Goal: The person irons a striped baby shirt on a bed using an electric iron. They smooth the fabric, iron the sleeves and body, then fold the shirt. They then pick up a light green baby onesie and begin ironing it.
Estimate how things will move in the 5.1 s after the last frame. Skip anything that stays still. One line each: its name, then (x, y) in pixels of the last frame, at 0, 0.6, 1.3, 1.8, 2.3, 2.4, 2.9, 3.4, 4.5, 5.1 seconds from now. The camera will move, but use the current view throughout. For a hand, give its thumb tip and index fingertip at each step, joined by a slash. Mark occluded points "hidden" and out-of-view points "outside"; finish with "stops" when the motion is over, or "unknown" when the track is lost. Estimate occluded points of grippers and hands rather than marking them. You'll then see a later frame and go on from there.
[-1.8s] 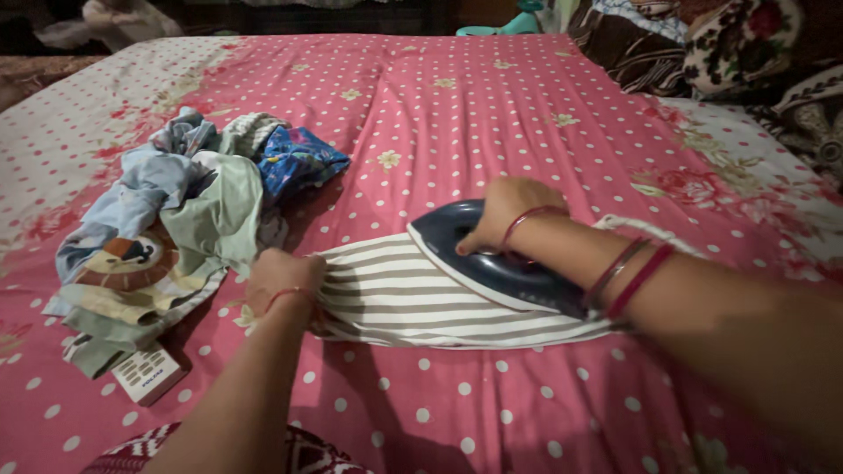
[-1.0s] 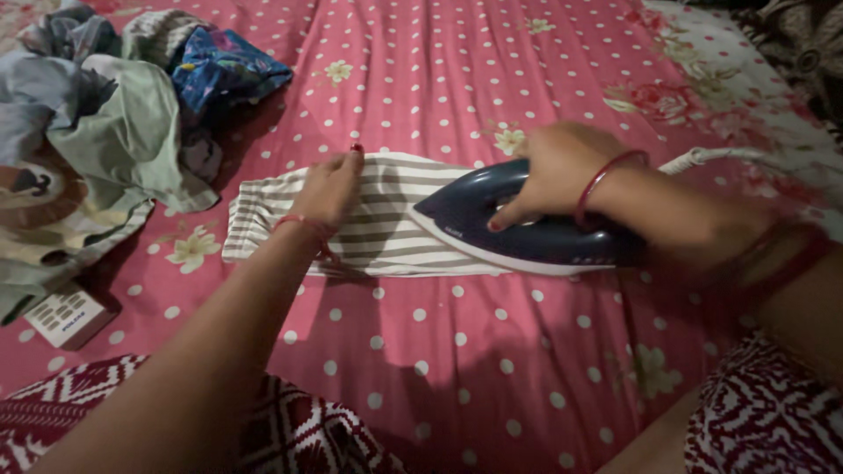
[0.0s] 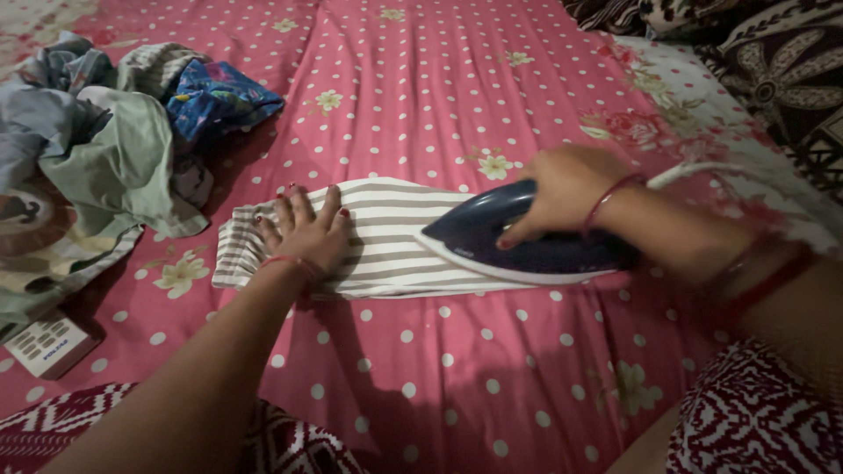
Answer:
dark blue electric iron: (527, 237) (595, 218) (693, 98) (703, 105) (701, 105) (717, 103) (706, 100) (695, 99) (711, 95) (711, 95)
grey and white striped baby garment: (402, 240) (422, 240) (426, 240) (430, 239) (428, 240) (427, 239) (419, 239) (384, 229) (488, 205) (421, 260)
left hand: (347, 216)/(331, 186) (344, 215)/(329, 186) (355, 222)/(332, 187) (429, 283)/(400, 196) (429, 284)/(398, 198) (429, 284)/(398, 198) (579, 276)/(586, 245) (361, 163)/(373, 184) (297, 227)/(270, 223) (238, 215)/(210, 199)
right hand: (508, 251)/(526, 213) (567, 212)/(604, 160) (701, 94)/(709, 103) (683, 138)/(700, 156) (690, 117)/(689, 147) (680, 123)/(693, 147) (631, 153)/(655, 167) (638, 151)/(670, 153) (668, 129)/(685, 137) (607, 215)/(613, 216)

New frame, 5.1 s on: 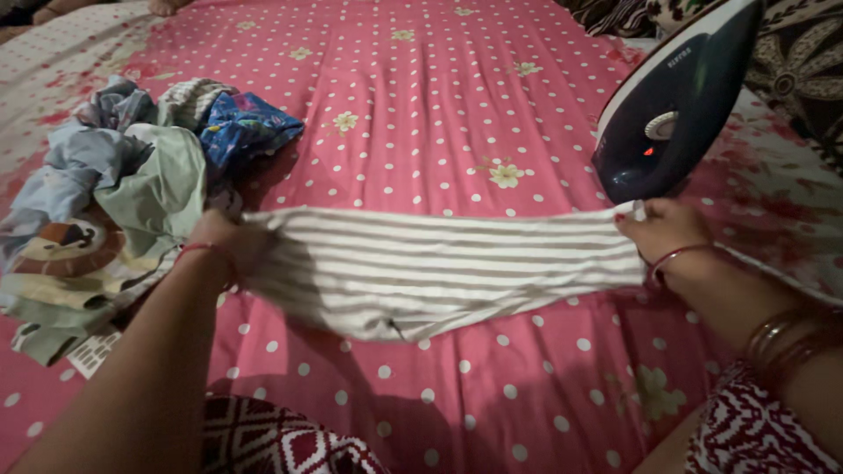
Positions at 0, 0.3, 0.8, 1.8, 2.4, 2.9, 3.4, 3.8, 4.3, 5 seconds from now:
dark blue electric iron: (676, 108) (676, 108) (676, 108) (676, 108) (682, 108) (515, 215) (421, 244) (385, 240) (350, 235) (360, 267)
grey and white striped baby garment: (435, 267) (435, 265) (434, 263) (434, 259) (439, 260) (421, 276) (417, 287) (417, 287) (416, 286) (413, 302)
left hand: (268, 230)/(243, 217) (292, 244)/(240, 229) (413, 337)/(387, 267) (412, 311)/(390, 257) (427, 352)/(391, 264) (367, 268)/(370, 261) (260, 239)/(238, 243) (257, 246)/(236, 254) stops
right hand: (613, 220)/(619, 220) (615, 217)/(639, 221) (596, 241)/(625, 250) (603, 222)/(605, 212) (635, 183)/(686, 161) (517, 190)/(522, 158) (413, 213)/(452, 196) (382, 209)/(418, 192) (332, 211)/(366, 193) (333, 252)/(373, 233)

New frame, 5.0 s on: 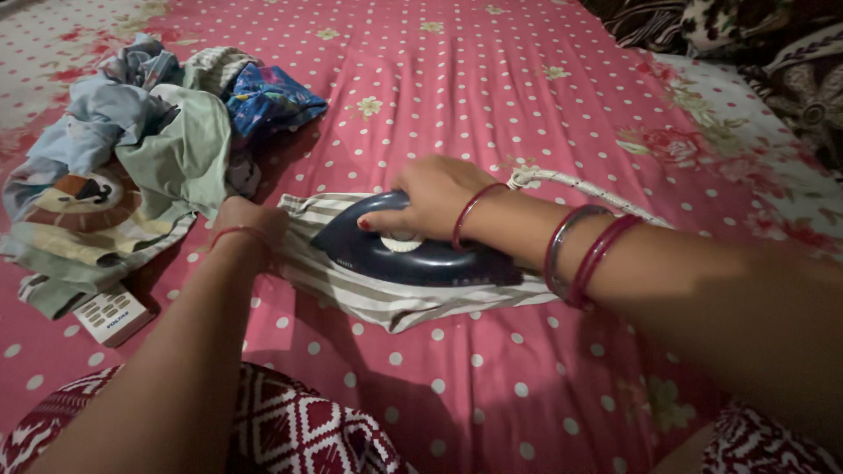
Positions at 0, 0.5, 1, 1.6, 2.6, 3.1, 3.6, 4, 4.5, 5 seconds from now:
dark blue electric iron: (411, 248) (416, 284) (425, 299) (614, 243) (454, 230) (568, 240) (589, 278) (487, 291) (417, 288) (428, 270)
grey and white striped baby garment: (428, 292) (367, 219) (357, 237) (444, 260) (434, 280) (434, 260) (437, 260) (412, 248) (374, 223) (384, 297)
left hand: (274, 220)/(257, 225) (276, 210)/(263, 222) (283, 223)/(266, 234) (292, 213)/(264, 233) (288, 201)/(263, 224) (284, 202)/(266, 229) (289, 203)/(261, 224) (281, 203)/(259, 226) (282, 200)/(249, 216) (318, 194)/(290, 188)
right hand: (367, 231)/(405, 216) (369, 263)/(409, 238) (381, 300)/(424, 262) (586, 237)/(626, 208) (423, 222)/(472, 191) (537, 232)/(581, 202) (583, 285)/(599, 242) (482, 302)/(506, 253) (378, 272)/(426, 251) (382, 241)/(441, 230)

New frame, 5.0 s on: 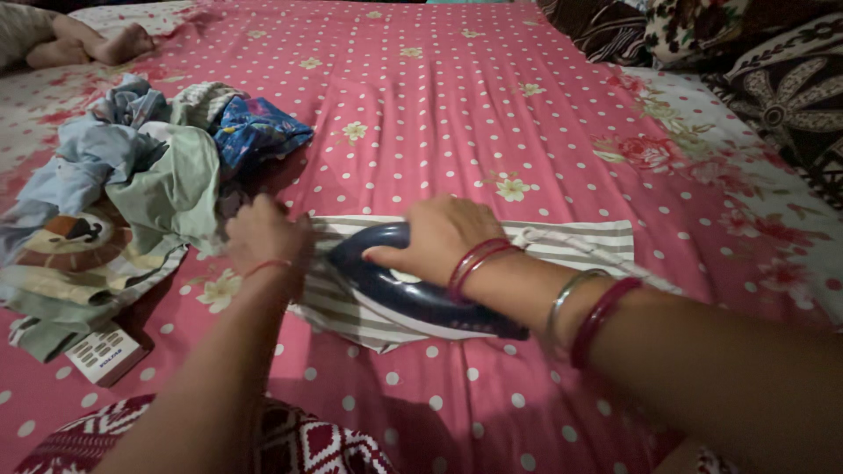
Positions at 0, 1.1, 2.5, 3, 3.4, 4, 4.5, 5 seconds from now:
dark blue electric iron: (415, 284) (557, 274) (536, 260) (496, 261) (584, 263) (666, 229) (694, 192) (560, 269)
grey and white striped baby garment: (375, 313) (435, 271) (423, 265) (408, 264) (439, 265) (433, 272) (395, 264) (392, 263)
left hand: (306, 217)/(279, 212) (395, 257)/(357, 224) (339, 200)/(356, 203) (331, 198)/(354, 201) (424, 259)/(387, 223) (557, 323)/(537, 256) (497, 189)/(497, 208) (402, 249)/(402, 245)
right hand: (369, 259)/(427, 245) (541, 194)/(549, 223) (530, 185)/(517, 207) (479, 185)/(477, 204) (567, 188)/(564, 204) (682, 160)/(675, 174) (725, 116)/(704, 135) (563, 185)/(549, 213)

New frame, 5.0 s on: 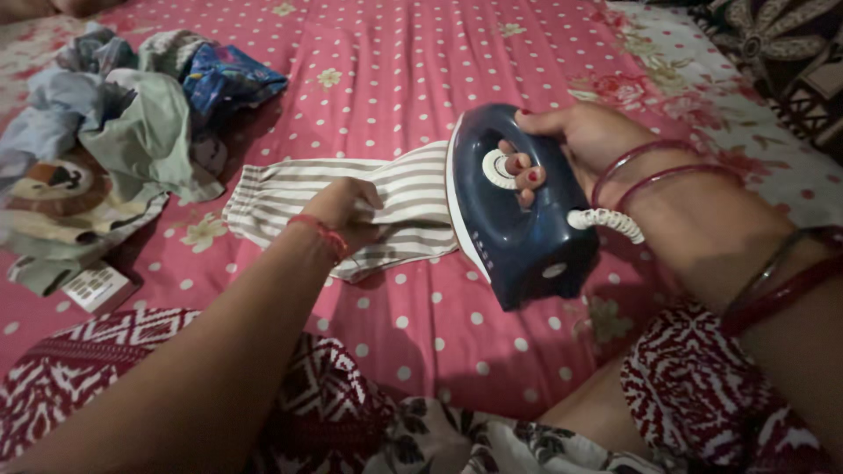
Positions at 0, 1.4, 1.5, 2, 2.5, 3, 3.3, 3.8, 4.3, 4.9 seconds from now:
dark blue electric iron: (516, 201) (362, 184) (351, 181) (328, 172) (353, 190) (320, 207) (337, 228) (473, 185) (567, 99) (475, 178)
grey and white striped baby garment: (369, 211) (342, 239) (337, 238) (308, 233) (329, 239) (339, 260) (340, 275) (339, 213) (407, 33) (391, 205)
left hand: (376, 196)/(378, 193) (271, 179)/(283, 185) (307, 195)/(319, 202) (400, 238)/(411, 246) (318, 203)/(342, 211) (188, 168)/(179, 171) (226, 184)/(231, 189) (286, 184)/(288, 195) (277, 28)/(272, 3) (334, 183)/(337, 210)
right hand: (517, 118)/(505, 146) (317, 161)/(359, 145) (304, 162)/(347, 143) (279, 150)/(319, 123) (299, 170)/(353, 174) (264, 187)/(321, 179) (277, 218)/(311, 208) (437, 141)/(484, 152) (566, 27)/(608, 56) (444, 138)/(468, 125)

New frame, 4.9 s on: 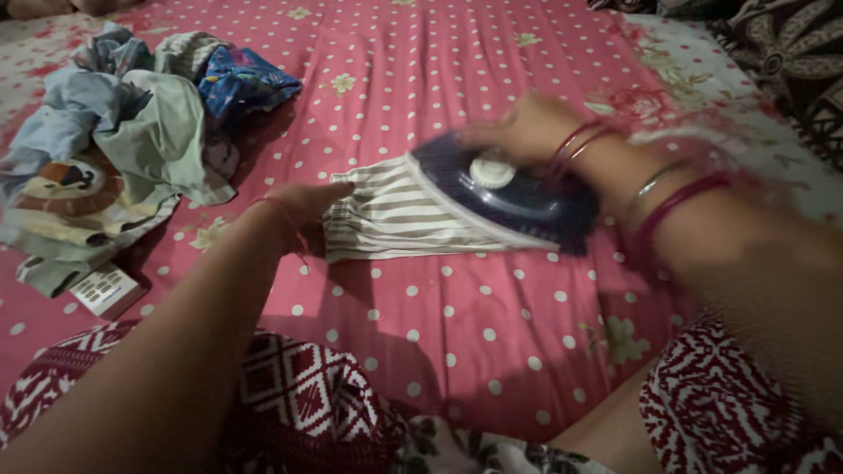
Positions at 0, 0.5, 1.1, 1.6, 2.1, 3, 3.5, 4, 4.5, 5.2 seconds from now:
dark blue electric iron: (501, 190) (483, 189) (422, 237) (430, 225) (518, 208) (528, 230) (522, 244) (522, 234) (504, 237) (499, 211)
grey and white striped baby garment: (411, 213) (406, 213) (358, 219) (360, 221) (423, 209) (427, 204) (424, 211) (422, 206) (410, 212) (407, 212)
left hand: (355, 189)/(356, 217) (365, 198)/(367, 214) (346, 182)/(329, 202) (342, 181)/(336, 193) (369, 190)/(344, 156) (390, 217)/(373, 181) (396, 229)/(373, 192) (393, 224)/(375, 190) (376, 216)/(369, 189) (357, 191)/(328, 179)
right hand: (471, 148)/(495, 135) (449, 116)/(467, 150) (385, 152)/(385, 176) (388, 150)/(399, 176) (486, 129)/(496, 161) (499, 149)/(499, 178) (492, 161)/(492, 174) (491, 153)/(486, 174) (475, 157)/(474, 182) (464, 132)/(474, 166)

